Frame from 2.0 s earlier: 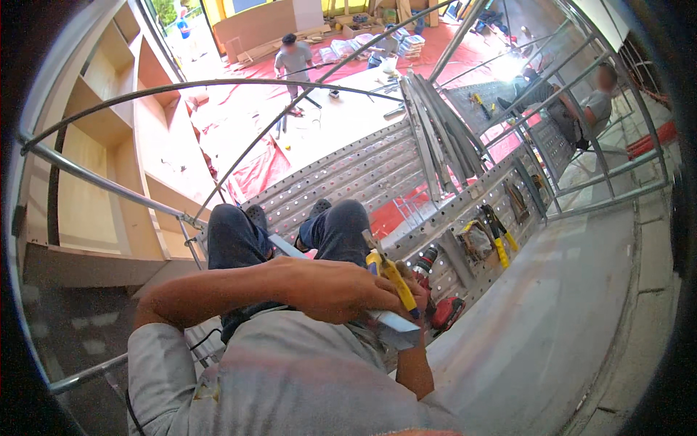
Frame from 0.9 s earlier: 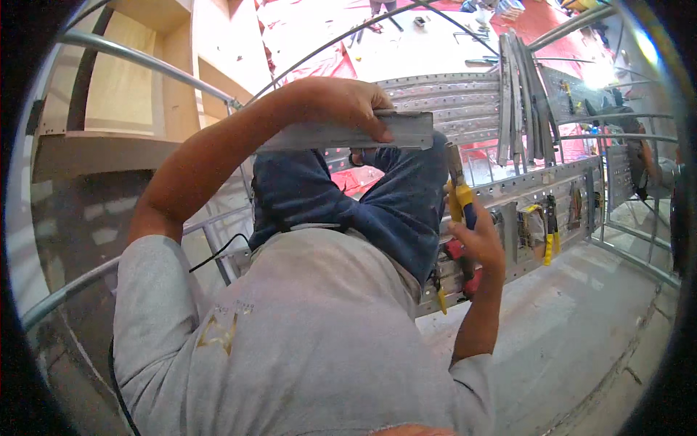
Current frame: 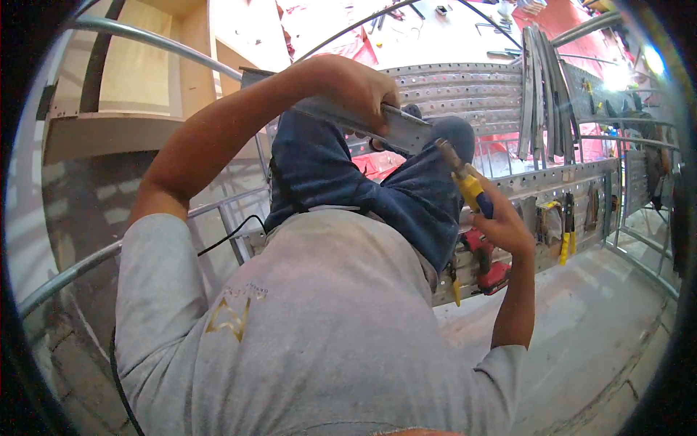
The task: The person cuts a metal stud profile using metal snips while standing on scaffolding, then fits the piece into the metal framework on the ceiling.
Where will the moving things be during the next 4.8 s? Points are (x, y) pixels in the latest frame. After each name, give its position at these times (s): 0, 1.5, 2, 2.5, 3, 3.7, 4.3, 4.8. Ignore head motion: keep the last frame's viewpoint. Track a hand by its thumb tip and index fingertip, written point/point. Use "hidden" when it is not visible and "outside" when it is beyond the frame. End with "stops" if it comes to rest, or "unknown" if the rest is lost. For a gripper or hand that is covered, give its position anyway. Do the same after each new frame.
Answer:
grey metal stud profile: (340, 111) (329, 107) (337, 112) (341, 100) (351, 101) (355, 104) (353, 110) (341, 101)
pliers with yellow and blue handles: (466, 181) (448, 174) (452, 172) (438, 166) (453, 162) (458, 164) (458, 162) (447, 182)
left hand: (384, 136)/(379, 132) (368, 133)/(366, 125) (372, 137)/(373, 127) (369, 129)/(363, 114) (391, 121)/(370, 105) (393, 123)/(373, 106) (385, 121)/(370, 111) (359, 112)/(348, 114)
right hand: (475, 216)/(469, 170) (458, 204)/(447, 164) (453, 200)/(444, 162) (437, 195)/(439, 172) (436, 197)/(437, 172) (437, 200)/(436, 173) (439, 201)/(435, 176) (464, 220)/(446, 190)

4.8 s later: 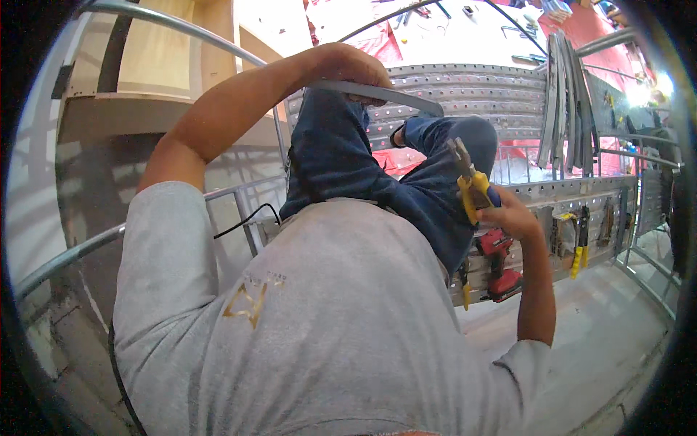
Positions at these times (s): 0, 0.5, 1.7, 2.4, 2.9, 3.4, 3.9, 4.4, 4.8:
grey metal stud profile: (365, 93) (375, 105) (356, 112) (340, 92) (371, 85) (407, 104) (415, 116) (395, 131) (404, 126)
pliers with yellow and blue handles: (472, 182) (493, 158) (523, 178) (558, 241) (536, 245) (532, 250) stops
metal snips with yellow and black handles: (465, 282) (465, 282) (465, 282) (465, 282) (465, 282) (465, 282) (461, 266) (464, 300) (510, 179)
left hand: (383, 105)/(371, 106) (392, 118)/(376, 121) (410, 108)/(397, 115) (361, 82)/(363, 87) (400, 69)/(403, 74) (445, 95)/(442, 95) (466, 131)/(463, 119) (463, 154)/(464, 116) (467, 149)/(464, 118)
right hand: (480, 223)/(464, 191) (505, 192)/(497, 146) (523, 204)/(521, 169) (544, 251)/(556, 249) (522, 250)/(540, 247) (524, 258)/(538, 256) (449, 287)/(465, 274) (456, 312)/(474, 287) (493, 212)/(515, 185)

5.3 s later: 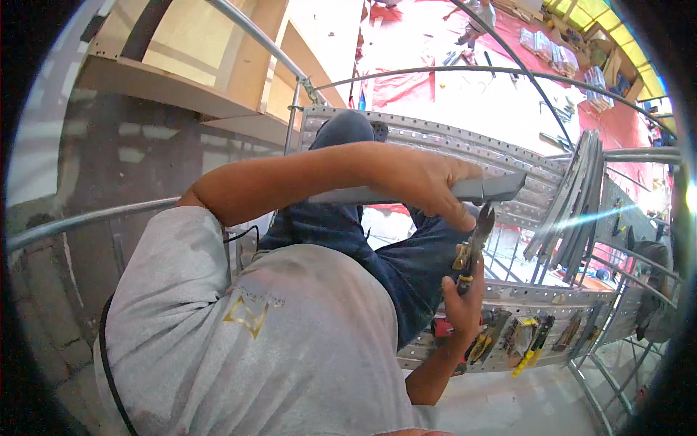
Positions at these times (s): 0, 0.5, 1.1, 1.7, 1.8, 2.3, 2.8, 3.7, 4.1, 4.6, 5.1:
grey metal stud profile: (419, 192) (421, 174) (419, 188) (417, 192) (414, 189) (435, 201) (417, 176) (380, 196) (383, 193) (415, 182) (387, 187)
metal snips with yellow and black handles: (472, 249) (473, 244) (464, 252) (475, 252) (472, 249) (467, 244) (469, 228) (425, 371) (409, 351) stops
left hand: (470, 229)/(473, 182) (460, 204)/(456, 186) (446, 226)/(461, 188) (453, 228)/(465, 199) (451, 222)/(461, 190) (448, 224)/(457, 196) (447, 198)/(464, 177) (421, 215)/(424, 195) (425, 211)/(432, 194) (432, 208)/(436, 199) (404, 196)/(409, 188)
right hand: (447, 279)/(474, 247) (451, 277)/(478, 237) (444, 280)/(472, 241) (451, 279)/(472, 237) (450, 275)/(470, 236) (451, 250)/(463, 237) (452, 242)/(464, 232) (425, 365)/(429, 361) (395, 345)/(409, 340) (386, 340)/(401, 336) (458, 364)/(463, 362)

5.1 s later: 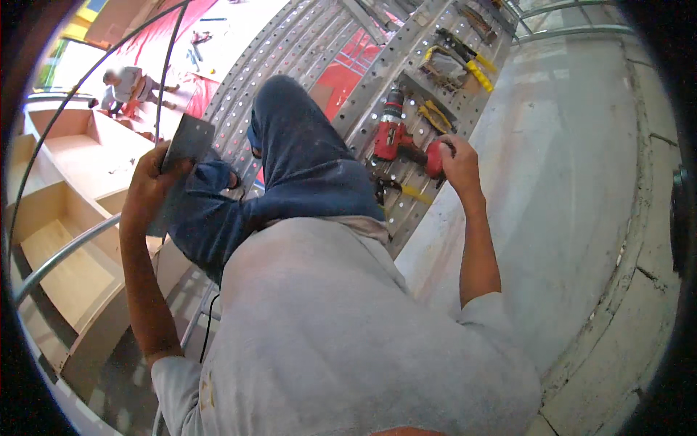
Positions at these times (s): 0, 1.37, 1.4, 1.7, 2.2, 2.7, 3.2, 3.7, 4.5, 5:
grey metal stud profile: (178, 174) (176, 190) (176, 190) (187, 184) (176, 208) (181, 208) (190, 251) (99, 185) (171, 204) (176, 176)
pliers with yellow and blue handles: (432, 113) (451, 100) (450, 101) (354, 107) (287, 139) (281, 144) (279, 199) (387, 122) (438, 99) (434, 110)
left hand: (186, 161)/(189, 154) (185, 161)/(187, 155) (185, 161)/(187, 155) (204, 167)/(196, 165) (204, 184)/(199, 178) (218, 187)/(209, 178) (185, 266)/(183, 225) (87, 171)/(98, 158) (177, 167)/(184, 165) (185, 141)/(195, 129)
right hand: (441, 146)/(443, 139) (453, 107)/(453, 94) (456, 105)/(452, 96) (371, 131)/(358, 110) (332, 139)/(283, 120) (318, 144)/(294, 135) (298, 216)/(271, 212) (399, 153)/(379, 128) (434, 116)/(439, 100) (403, 201)/(404, 183)

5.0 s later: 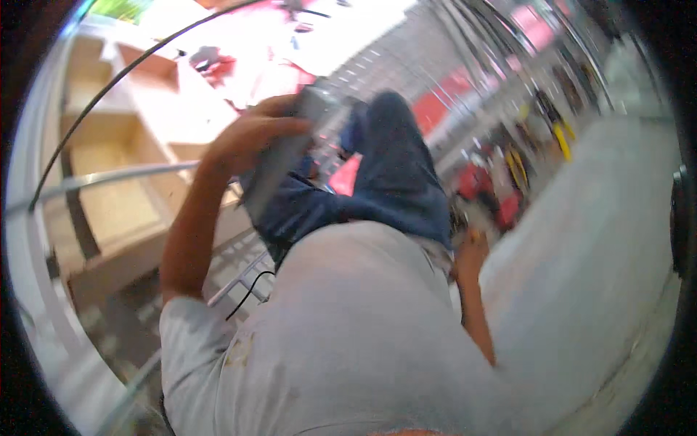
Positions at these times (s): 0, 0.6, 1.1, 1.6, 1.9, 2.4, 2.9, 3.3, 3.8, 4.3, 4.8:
grey metal stud profile: (283, 150) (285, 120) (265, 130) (284, 125) (287, 122) (296, 115) (308, 122) (309, 119) (301, 153) (278, 167) (265, 165)
metal snips with yellow and black handles: (460, 218) (463, 193) (361, 146) (365, 135) (365, 132) (367, 126) (374, 133) (375, 129) (424, 92) (531, 180) (532, 138)
left hand: (306, 122)/(312, 116) (319, 116)/(321, 103) (314, 118)/(304, 113) (327, 118)/(319, 113) (328, 121)/(319, 113) (332, 118)/(329, 109) (343, 125)/(343, 116) (347, 126)/(343, 118) (341, 120)/(336, 128) (295, 120)/(305, 126) (249, 109)/(279, 111)
right hand: (464, 241)/(469, 225) (466, 231)/(468, 192) (408, 171)/(382, 127) (392, 170)/(378, 126) (395, 164)/(381, 126) (387, 151)/(380, 128) (388, 156)/(385, 126) (380, 150)/(380, 130) (400, 126)/(406, 110) (516, 200)/(532, 184) (541, 170)/(542, 140)

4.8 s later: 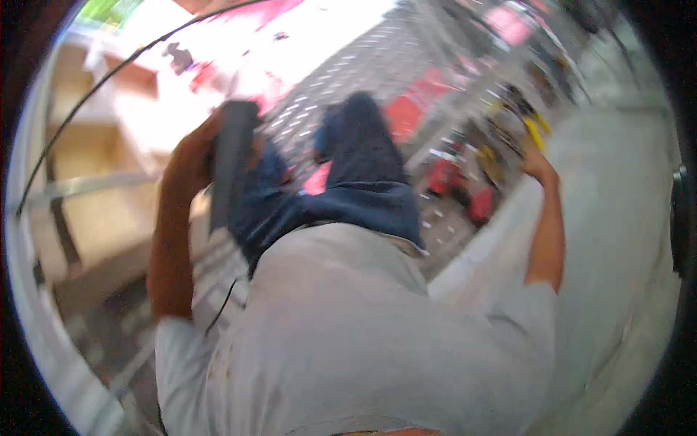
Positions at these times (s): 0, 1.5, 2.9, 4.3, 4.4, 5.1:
grey metal stud profile: (232, 166) (174, 187) (249, 124) (298, 146) (282, 147) (234, 151)
metal snips with yellow and black handles: (506, 137) (497, 140) hidden (520, 157) (505, 151) (409, 117)
left hand: (217, 109)/(247, 112) (110, 157)/(141, 133) (279, 112)/(256, 85) (319, 146)/(311, 144) (305, 145)/(293, 142) (257, 124)/(263, 122)
right hand: (517, 169)/(517, 139) (504, 163)/(513, 145) (380, 233)/(353, 204) (520, 174)/(531, 150) (515, 173)/(522, 164) (409, 163)/(415, 155)

